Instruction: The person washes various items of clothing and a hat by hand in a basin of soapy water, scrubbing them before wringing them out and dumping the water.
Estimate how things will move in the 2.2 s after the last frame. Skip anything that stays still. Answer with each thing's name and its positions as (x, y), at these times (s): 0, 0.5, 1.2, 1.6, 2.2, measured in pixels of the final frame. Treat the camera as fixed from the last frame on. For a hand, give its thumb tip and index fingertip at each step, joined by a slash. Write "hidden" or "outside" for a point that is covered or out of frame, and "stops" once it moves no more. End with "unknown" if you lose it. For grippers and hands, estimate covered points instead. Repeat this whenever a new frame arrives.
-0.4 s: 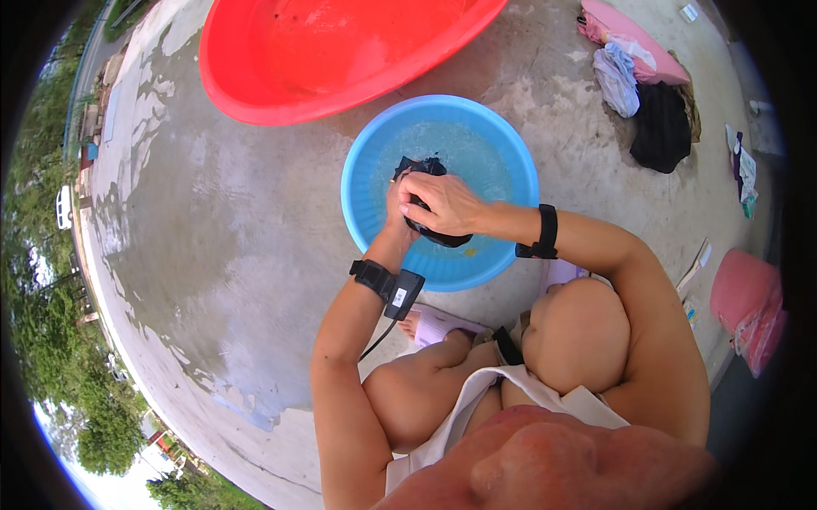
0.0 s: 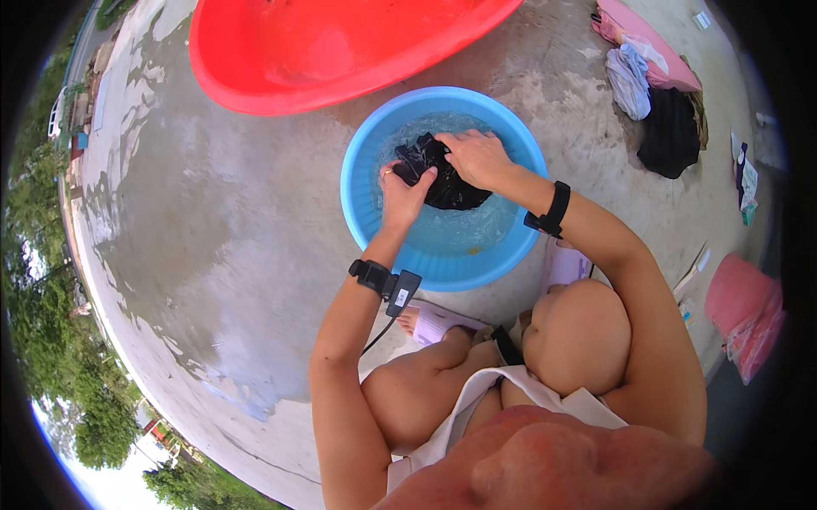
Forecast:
round blue plastic basin: (444, 190) (444, 190) (444, 190) (442, 189) (450, 206)
left hand: (430, 174)/(401, 164) (438, 206)/(401, 170) (400, 181)/(383, 177) (364, 199)/(341, 186) (365, 216)/(352, 208)
right hand: (444, 163)/(440, 140) (454, 196)/(436, 160) (471, 170)/(459, 158) (511, 146)/(504, 116) (526, 167)/(527, 145)

